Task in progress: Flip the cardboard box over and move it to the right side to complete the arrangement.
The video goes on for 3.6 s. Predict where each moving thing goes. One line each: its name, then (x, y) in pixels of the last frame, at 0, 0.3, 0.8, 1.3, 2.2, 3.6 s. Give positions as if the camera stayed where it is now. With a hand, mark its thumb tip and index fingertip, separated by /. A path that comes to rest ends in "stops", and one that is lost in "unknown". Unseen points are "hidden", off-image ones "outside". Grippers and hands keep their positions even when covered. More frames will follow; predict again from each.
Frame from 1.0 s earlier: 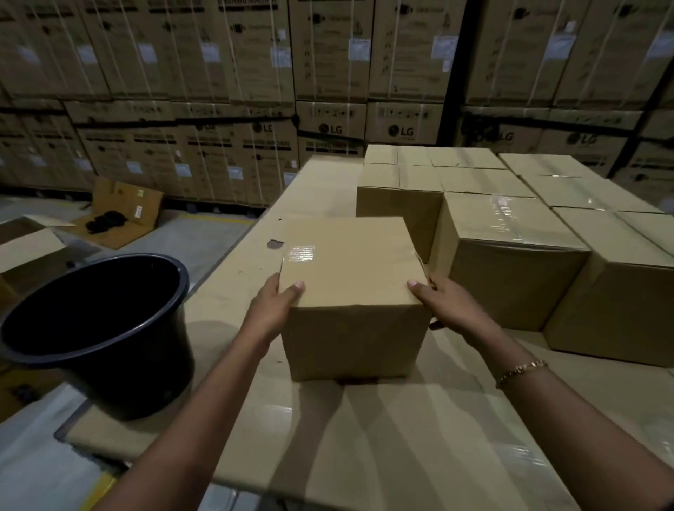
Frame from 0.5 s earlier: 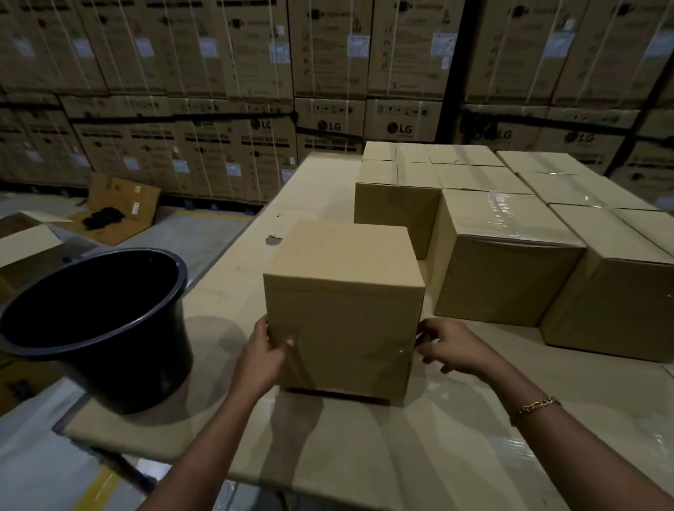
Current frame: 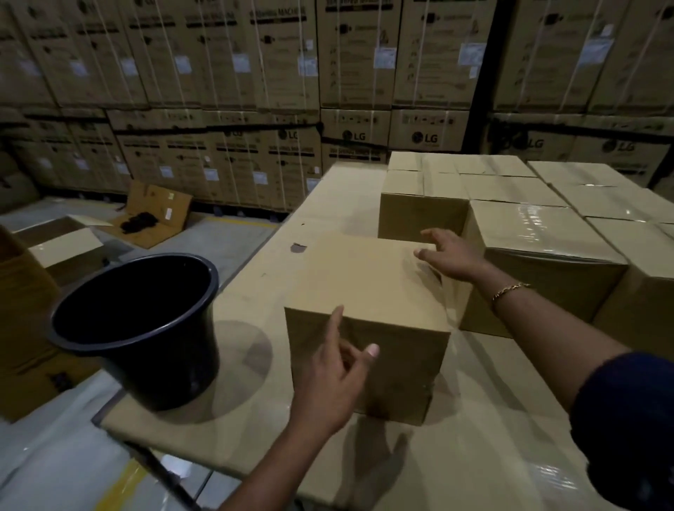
small plain taped cardboard box: (369, 325) (356, 318) (349, 307) (371, 334) (369, 329) (424, 245)
left hand: (373, 343)/(341, 302) (320, 295)/(295, 272) (302, 296)/(272, 272) (317, 298)/(287, 268) (335, 308)/(312, 282) (398, 245)/(388, 218)
right hand: (414, 250)/(422, 234) (421, 253)/(432, 258) (403, 295)/(414, 269) (416, 280)/(424, 258) (438, 292)/(433, 277) (463, 253)/(481, 228)

